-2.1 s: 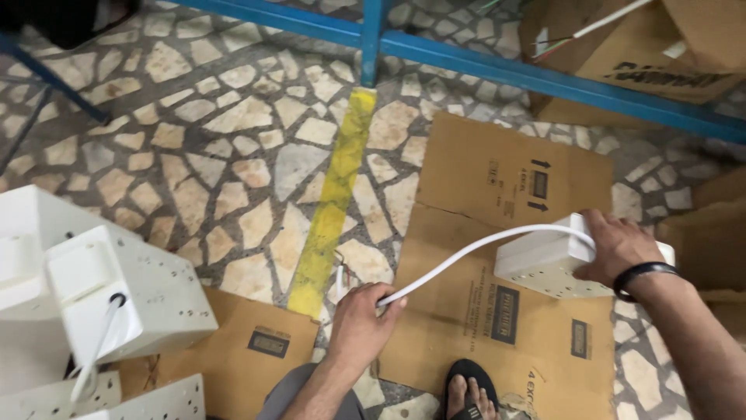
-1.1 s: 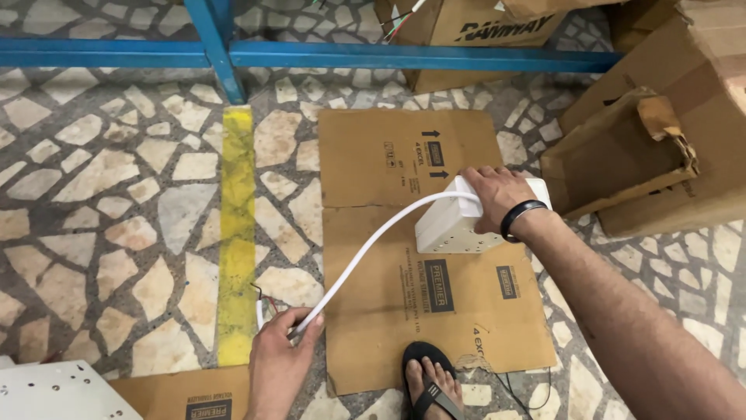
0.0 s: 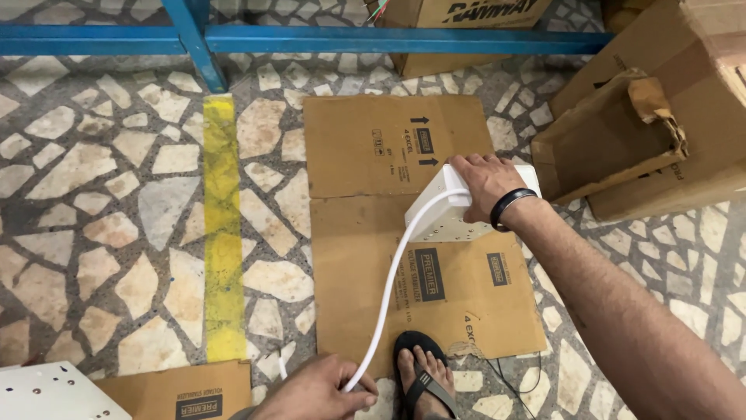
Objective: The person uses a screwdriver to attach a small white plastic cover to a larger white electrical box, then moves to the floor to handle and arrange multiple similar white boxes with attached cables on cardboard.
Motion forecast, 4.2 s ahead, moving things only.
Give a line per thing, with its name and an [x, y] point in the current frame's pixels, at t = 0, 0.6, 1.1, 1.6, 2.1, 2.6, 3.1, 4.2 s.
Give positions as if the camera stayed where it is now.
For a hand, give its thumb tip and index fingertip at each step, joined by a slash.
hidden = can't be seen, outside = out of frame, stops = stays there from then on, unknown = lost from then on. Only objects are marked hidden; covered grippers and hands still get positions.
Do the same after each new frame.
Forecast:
white electrical box with cable: [460, 204] [471, 201] [489, 95] [479, 94] [475, 81] [506, 93] stops
left hand: [370, 396]/[366, 392] [390, 352]/[387, 343] [370, 305]/[366, 296] [362, 302]/[357, 291] [361, 303]/[355, 292] [361, 318]/[356, 309] [336, 312]/[318, 297] outside
right hand: [469, 222]/[455, 167] [489, 215]/[477, 162] [507, 108]/[501, 62] [498, 105]/[488, 58] [497, 87]/[489, 46] [443, 207]/[425, 188] [383, 196]/[381, 178] outside

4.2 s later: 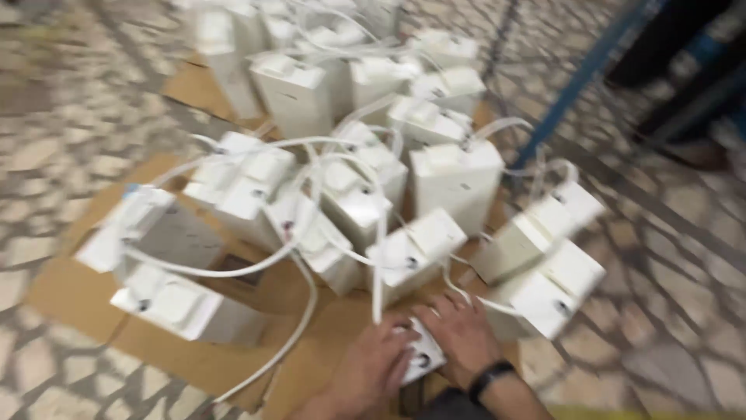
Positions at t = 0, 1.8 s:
white electrical box with cable: [420, 350] outside
left hand: [411, 362]/[417, 340] [502, 392]/[513, 380]
right hand: [444, 357]/[417, 308] outside

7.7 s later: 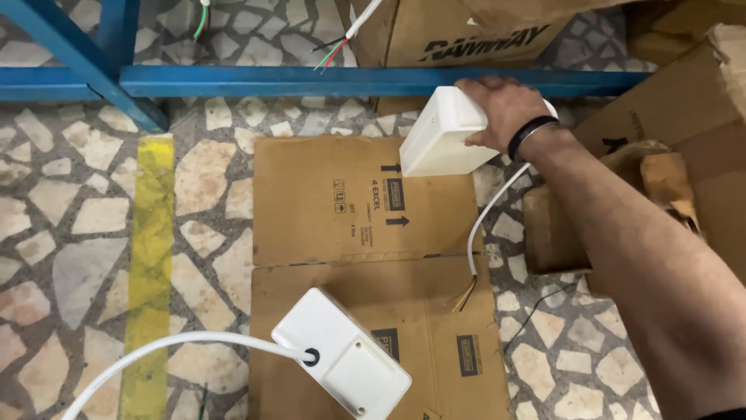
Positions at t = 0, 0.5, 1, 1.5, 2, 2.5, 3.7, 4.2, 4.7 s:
white electrical box with cable: [457, 131] [447, 126] [483, 157] stops
white electrical box with cable: [342, 354] [342, 354] [342, 354] [338, 342] [357, 319] [354, 314] [371, 311] [368, 311] [364, 311]
right hand: [469, 145]/[464, 81] [461, 129]/[456, 67] [381, 300]/[394, 227] [357, 393]/[368, 308] [379, 359]/[372, 279] [370, 349]/[379, 273] [392, 350]/[418, 266] [397, 344]/[418, 268] [451, 264]/[443, 246]

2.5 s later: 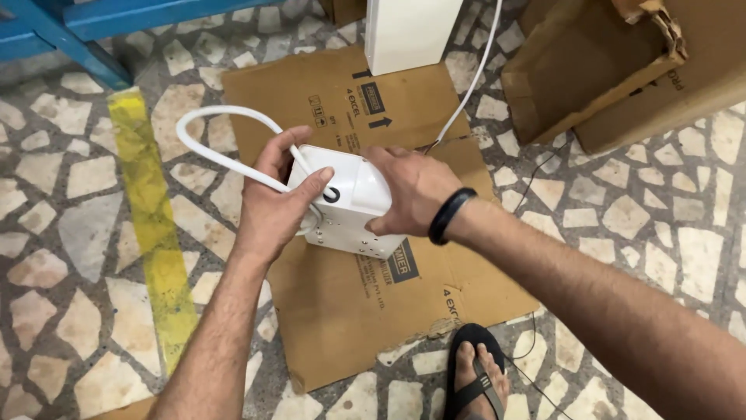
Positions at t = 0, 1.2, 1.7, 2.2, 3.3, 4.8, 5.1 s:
white electrical box with cable: [347, 201] [365, 196] [363, 202] [361, 204] [371, 156] [419, 242] [431, 267]
left hand: [330, 177]/[306, 132] [318, 181]/[298, 176] [319, 190]/[295, 183] [314, 201]/[296, 191] [335, 174]/[335, 155] [360, 180]/[366, 144] [391, 232]/[413, 176]
right hand: [374, 232]/[363, 160] [394, 224]/[399, 146] [399, 221]/[403, 154] [446, 163]/[433, 150] [369, 187]/[398, 111] [408, 243]/[455, 180] [480, 207]/[422, 205]

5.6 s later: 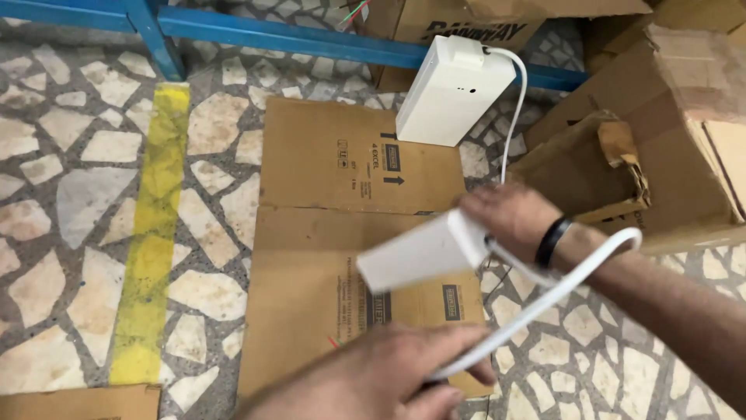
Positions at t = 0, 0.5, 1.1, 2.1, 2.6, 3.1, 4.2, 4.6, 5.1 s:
white electrical box with cable: [425, 251] [440, 131] [428, 113] [462, 132] stops
white electrical box with cable: hidden hidden hidden hidden outside outside outside [147, 334] [283, 327]
left hand: [449, 390]/[483, 373] [451, 341]/[471, 299] [436, 325]/[454, 286] [427, 274]/[439, 248] [446, 317]/[448, 285] [304, 243]/[287, 210] outside [155, 372]/[77, 319] [272, 365]/[255, 308]
right hand: [485, 240]/[459, 206] [469, 142]/[462, 94] [456, 122]/[450, 70] [410, 197]/[395, 185] [577, 225]/[558, 222] [287, 162]/[279, 144] [212, 267]/[202, 245] [199, 336]/[80, 279] [314, 343]/[281, 289]

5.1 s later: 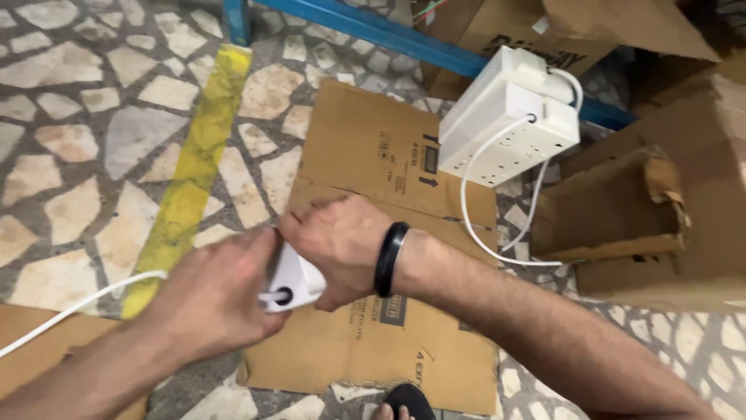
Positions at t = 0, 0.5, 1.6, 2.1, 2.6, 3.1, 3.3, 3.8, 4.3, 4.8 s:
white electrical box with cable: [291, 278] [324, 272] [308, 293] [311, 283] [331, 244] [390, 261] [402, 293] [440, 216] [494, 145] [494, 146]
left hand: [274, 312]/[268, 251] [291, 310]/[288, 237] [268, 312]/[261, 256] [283, 312]/[269, 239] [287, 292]/[274, 214] [355, 317]/[337, 257] [429, 343]/[434, 306] [449, 353]/[442, 339] [440, 317]/[437, 299] [431, 323]/[428, 310]
right hand: [321, 299]/[299, 239] [459, 224]/[469, 217] [619, 100]/[618, 94] [656, 119]/[657, 111] [532, 168]/[540, 153] [447, 250]/[399, 271] [472, 264]/[450, 286] [460, 242]/[473, 183] [512, 169]/[516, 112] [523, 168]/[526, 116]

